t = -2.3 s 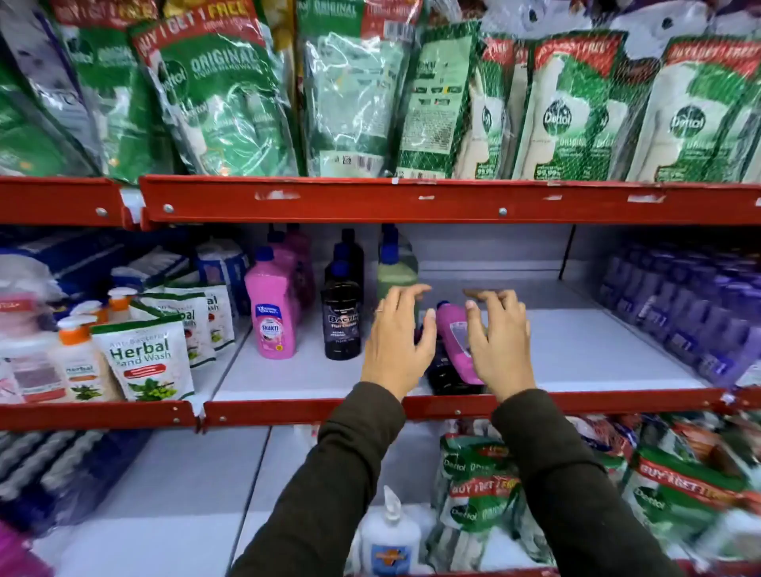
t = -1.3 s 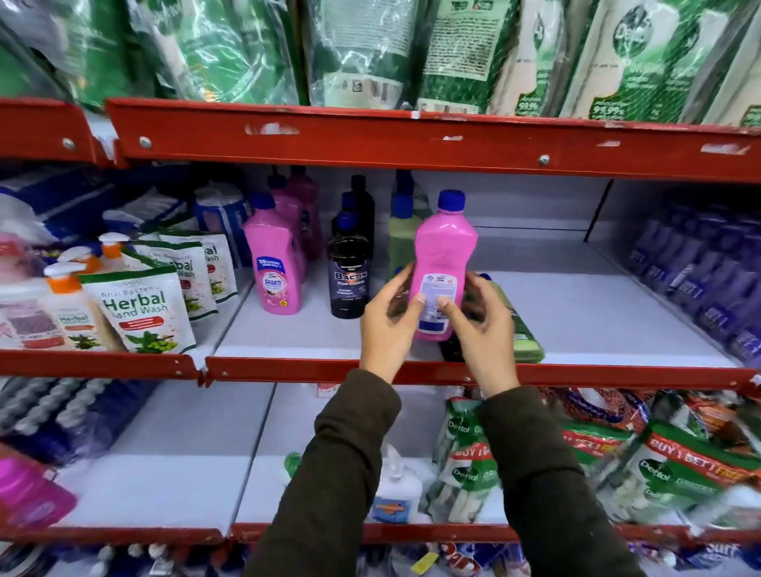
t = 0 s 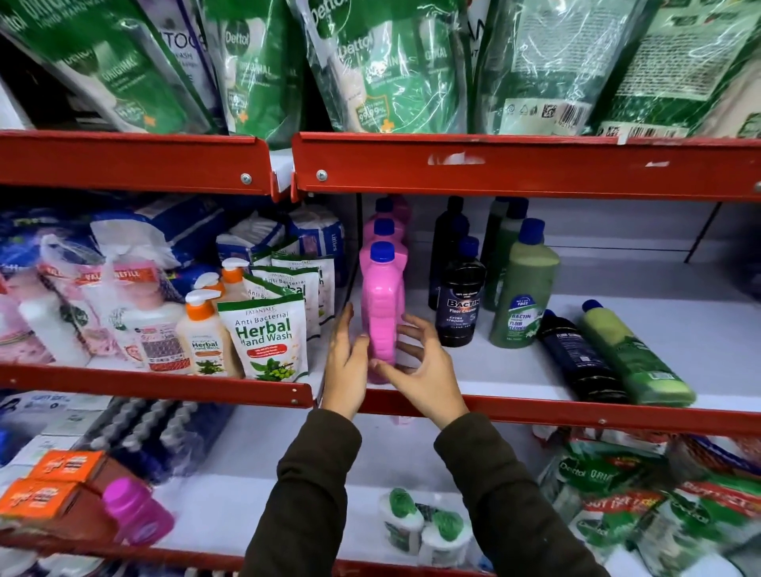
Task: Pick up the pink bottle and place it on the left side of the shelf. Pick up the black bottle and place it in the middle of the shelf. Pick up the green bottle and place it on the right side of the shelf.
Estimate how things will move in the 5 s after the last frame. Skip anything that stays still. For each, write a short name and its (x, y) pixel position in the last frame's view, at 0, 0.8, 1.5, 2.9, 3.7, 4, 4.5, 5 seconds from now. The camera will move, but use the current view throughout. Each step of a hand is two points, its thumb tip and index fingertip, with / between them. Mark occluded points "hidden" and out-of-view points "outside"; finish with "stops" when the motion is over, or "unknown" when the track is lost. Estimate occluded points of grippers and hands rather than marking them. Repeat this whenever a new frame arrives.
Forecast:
black bottle with blue cap: (580, 359) (580, 359) (574, 354) (467, 328) (469, 326) stops
green bottle with blue cap: (634, 356) (634, 356) (634, 356) (634, 356) (634, 356) (634, 356) (626, 354) (610, 318)
left hand: (365, 330)/(354, 302) (358, 327)/(349, 314) (594, 352)/(570, 365) (439, 342)/(447, 330) (446, 323)/(442, 323) (480, 345)/(472, 340) (624, 345)/(620, 378) (584, 356)/(574, 318)
right hand: (374, 364)/(398, 323) (455, 333)/(465, 304) (593, 361)/(583, 349) (482, 353)/(489, 340) (487, 356)/(482, 326) (559, 347)/(564, 318) (637, 356)/(644, 356) (621, 362)/(636, 321)

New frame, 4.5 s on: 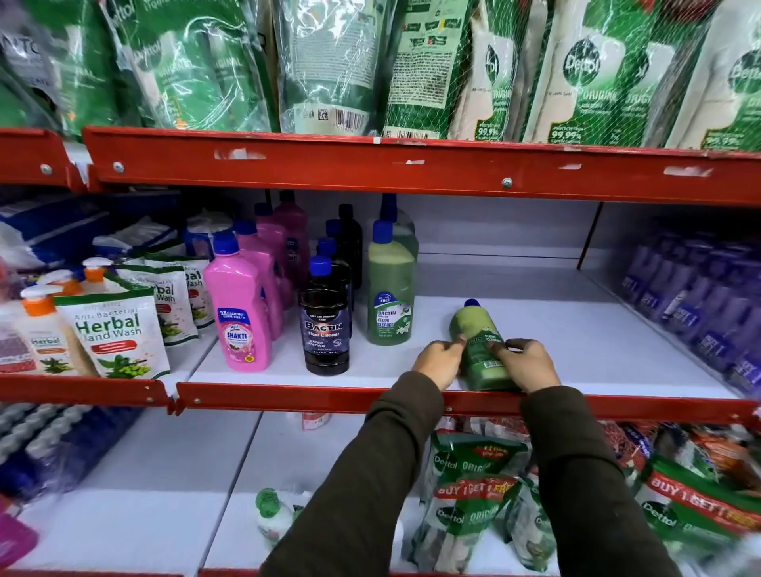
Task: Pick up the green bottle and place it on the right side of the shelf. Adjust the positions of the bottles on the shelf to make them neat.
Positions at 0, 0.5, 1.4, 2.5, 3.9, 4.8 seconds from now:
black bottle with blue cap: (325, 321) (325, 321) (325, 321) (325, 321) (315, 328) (308, 334)
green bottle with blue cap: (482, 346) (454, 311) (406, 314) (402, 312) (409, 324) (409, 324)
left hand: (468, 335)/(469, 367) (428, 346)/(422, 311) (381, 342)/(383, 326) (371, 319)/(383, 304) (269, 324)/(295, 310) (184, 319)/(193, 300)
right hand: (487, 347)/(502, 348) (455, 349)/(474, 312) (409, 358)/(421, 322) (447, 344)/(432, 322) (338, 345)/(341, 313) (242, 342)/(257, 311)

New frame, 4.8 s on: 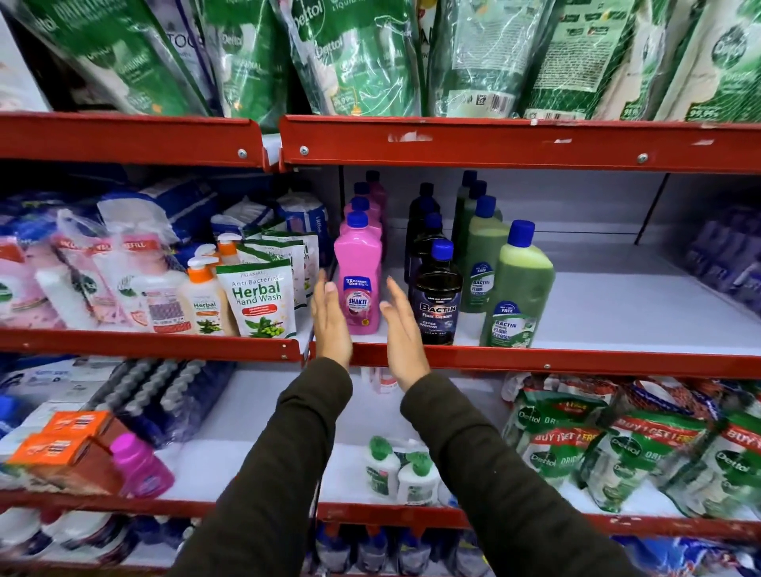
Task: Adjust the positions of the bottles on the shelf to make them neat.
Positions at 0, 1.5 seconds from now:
left hand: (330, 285)/(325, 270) (419, 312)/(412, 300)
right hand: (382, 305)/(385, 279) (452, 325)/(457, 298)

